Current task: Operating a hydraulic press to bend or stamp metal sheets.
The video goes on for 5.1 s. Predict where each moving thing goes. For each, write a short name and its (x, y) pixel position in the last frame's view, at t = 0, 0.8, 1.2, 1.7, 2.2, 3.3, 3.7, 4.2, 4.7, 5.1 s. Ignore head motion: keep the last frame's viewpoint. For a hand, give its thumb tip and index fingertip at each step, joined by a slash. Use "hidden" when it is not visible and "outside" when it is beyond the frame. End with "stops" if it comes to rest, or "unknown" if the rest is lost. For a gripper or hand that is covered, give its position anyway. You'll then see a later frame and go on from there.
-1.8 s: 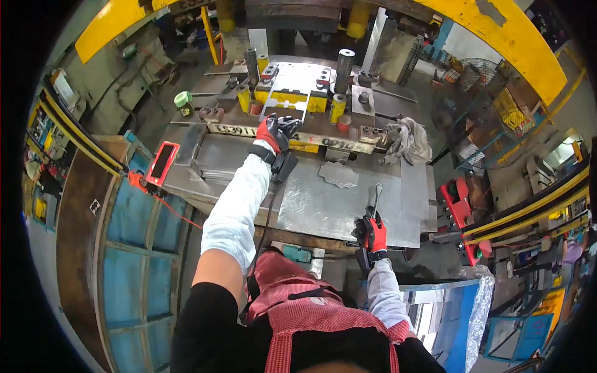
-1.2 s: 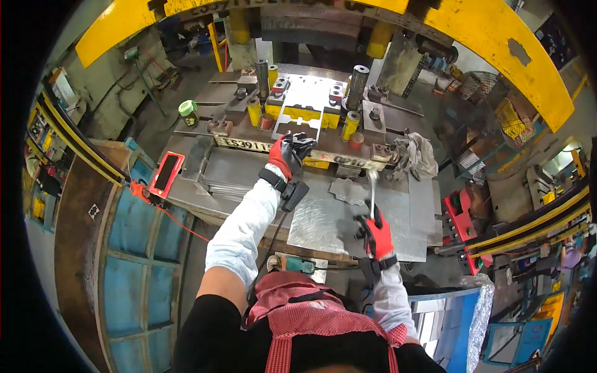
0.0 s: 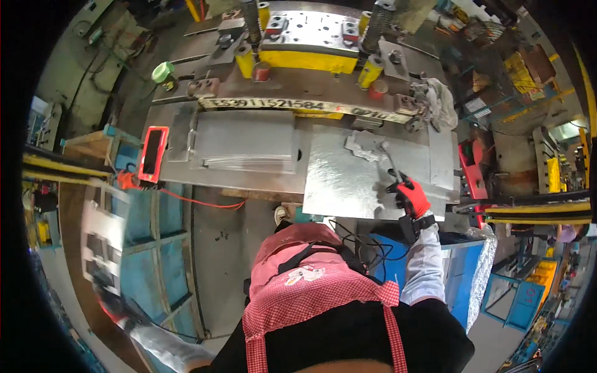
metal pickup wand: (393, 164) (406, 178) (405, 182) (402, 143) (408, 141) (311, 163) (353, 152) (344, 111) (355, 109) (421, 174)
rectangular metal sheet: (246, 135) (246, 135) (246, 135) (246, 135) (246, 135) (245, 152) (317, 76) (312, 56) stops
left hand: (101, 284)/(99, 273) (366, 179)/(370, 167) (370, 170)/(372, 161) (351, 141)/(345, 132) (353, 157)/(354, 150) (260, 185)/(261, 174) (287, 104)/(295, 90) (285, 84)/(301, 80) (296, 79)/(312, 76) (297, 76)/(309, 70)
right hand: (399, 186)/(395, 174) (399, 206)/(402, 187) (401, 208)/(403, 191) (387, 155)/(387, 151) (395, 158)/(395, 151) (333, 194)/(329, 174) (358, 198)/(352, 172) (357, 148)/(350, 132) (362, 149)/(355, 133) (403, 191)/(402, 183)

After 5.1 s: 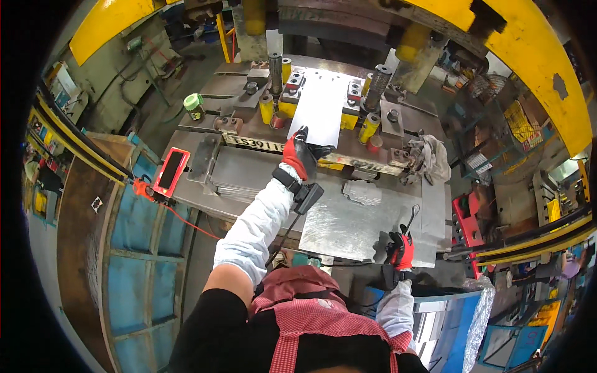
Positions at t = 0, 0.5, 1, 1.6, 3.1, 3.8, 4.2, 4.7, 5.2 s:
metal pickup wand: (410, 222) (404, 221) (404, 222) (405, 222) (359, 145) (391, 198) (378, 206) (409, 226) (412, 227)
small stamped metal plate: hidden hidden hidden hidden hidden (372, 171) (361, 192) stops
left hand: (306, 127)/(317, 123) (302, 127)/(308, 118) (299, 126)/(306, 117) (301, 125)/(308, 118) (305, 130)/(315, 123) (302, 135)/(314, 136) (308, 114)/(320, 113) (297, 124)/(310, 124) (262, 226)/(258, 213)
right hand: (393, 237)/(393, 231) (390, 236)/(391, 226) (392, 236)/(392, 226) (393, 235)/(394, 225) (364, 175)/(366, 154) (389, 225)/(387, 211) (375, 226)/(371, 220) (394, 241)/(391, 238) (402, 240)/(400, 232)

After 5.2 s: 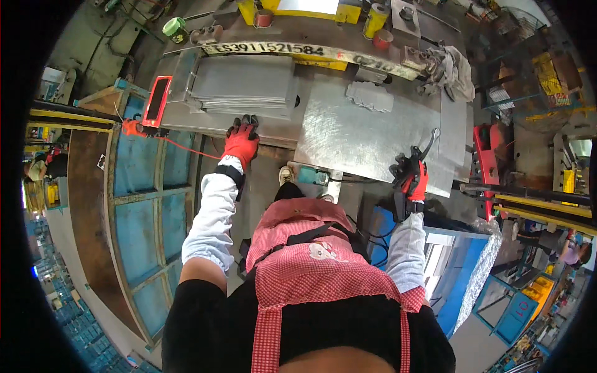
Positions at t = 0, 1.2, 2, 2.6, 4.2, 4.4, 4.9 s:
metal pickup wand: (429, 145) (428, 145) (427, 144) (423, 139) (389, 92) (325, 98) (355, 15)
rectangular metal sheet: (309, 6) (309, 6) (309, 6) (309, 6) (293, 35) (275, 90) (316, 23)
left hand: (257, 137)/(253, 123) (261, 134)/(256, 117) (259, 132)/(257, 115) (262, 138)/(258, 118) (220, 56)/(225, 41) (249, 69)/(262, 50) (233, 47)/(260, 48)
right hand: (417, 159)/(415, 148) (417, 154)/(412, 150) (414, 155)/(413, 148) (402, 164)/(414, 148) (394, 137)/(401, 106) (362, 133)/(358, 89) (361, 50)/(359, 37)

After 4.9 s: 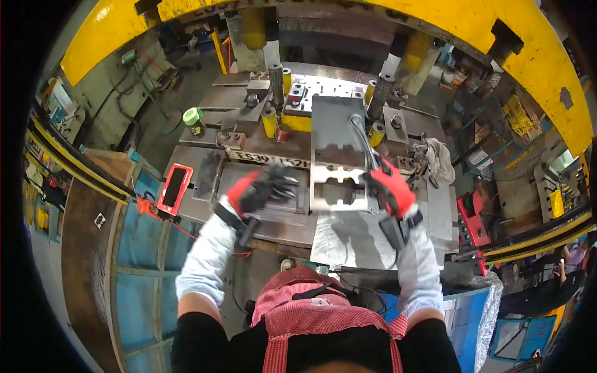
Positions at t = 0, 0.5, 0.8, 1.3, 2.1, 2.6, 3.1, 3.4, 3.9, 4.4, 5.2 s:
metal pickup wand: (365, 142) (357, 116) (401, 190) (416, 229) (416, 229) (416, 229) (415, 230) (416, 229) (409, 232) (343, 128) (389, 220)
rectangular metal sheet: (338, 152) (331, 119) (325, 119) (322, 116) (321, 116) (322, 116) (318, 131) (321, 117) (318, 117) (317, 144) hidden
small stamped metal plate: hidden hidden hidden hidden hidden hidden hidden hidden hidden (327, 111) (372, 201)
left hand: (267, 166)/(287, 167) (319, 143)/(340, 143) (309, 146)/(330, 145) (305, 142)/(325, 142) (305, 141)/(323, 140) (305, 141)/(323, 141) (303, 140)/(323, 141) (304, 139)/(322, 140) (308, 143)/(325, 143) (293, 177)/(311, 173) (90, 260)/(93, 248)
right hand: (370, 174)/(367, 160) (358, 135)/(360, 133) (393, 217)/(397, 203) (406, 245)/(406, 236) (406, 245)/(406, 236) (406, 245)/(406, 235) (406, 244)/(406, 235) (405, 245)/(406, 235) (401, 250)/(403, 246) (351, 152)/(352, 152) (393, 244)/(390, 237)

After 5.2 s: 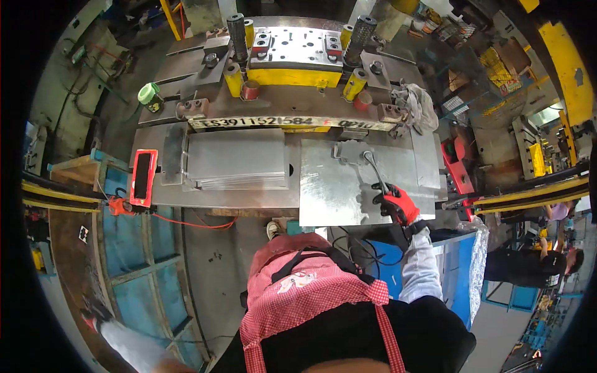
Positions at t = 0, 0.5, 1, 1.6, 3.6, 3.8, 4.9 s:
metal pickup wand: (376, 172) (372, 160) (297, 134) (340, 170) (356, 127) (394, 163) (403, 178)
rectangular metal sheet: (236, 154) (236, 154) (236, 154) (230, 158) (298, 70) stops
left hand: (84, 291)/(82, 277) (168, 228)/(179, 217) (246, 193)/(262, 186) (230, 193)/(236, 186) (283, 102)/(300, 100) (281, 101)/(297, 99) (283, 100)/(290, 92)
right hand: (384, 198)/(379, 190) (373, 189)/(368, 173) (315, 160)/(310, 152) (352, 208)/(343, 184) (361, 164)/(356, 148) (387, 191)/(387, 173) (393, 194)/(391, 197)

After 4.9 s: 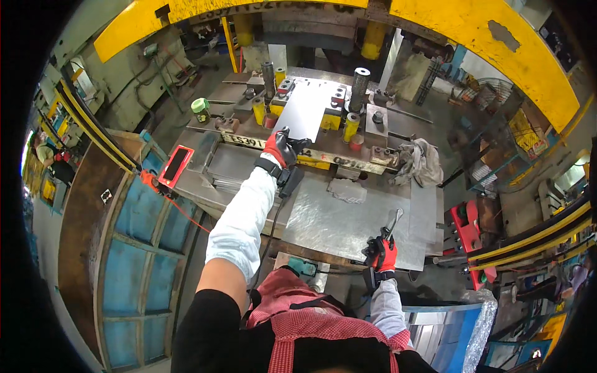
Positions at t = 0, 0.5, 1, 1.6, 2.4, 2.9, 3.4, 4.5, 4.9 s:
metal pickup wand: (395, 224) (394, 223) (397, 225) (395, 224) (330, 98) (364, 205) (369, 213) (396, 228) (395, 227)
rectangular metal sheet: (303, 111) (305, 110) (308, 126) (306, 111) (314, 122) (309, 118) (317, 103) (313, 99) (313, 99)
small stamped metal plate: hidden hidden hidden hidden (318, 90) (345, 187) (349, 190) stops
left hand: (292, 131)/(300, 127) (292, 133)/(298, 130) (303, 146)/(302, 142) (290, 126)/(302, 125) (299, 135)/(311, 138) (290, 132)/(303, 132) (300, 113)/(313, 115) (254, 220)/(252, 206) (254, 220)/(252, 206)
right hand: (382, 238)/(379, 240) (379, 238)/(378, 242) (382, 239)/(385, 235) (380, 238)/(382, 236) (331, 115)/(328, 116) (362, 228)/(361, 219) (359, 234)/(362, 225) (383, 242)/(385, 233) (384, 242)/(384, 234)

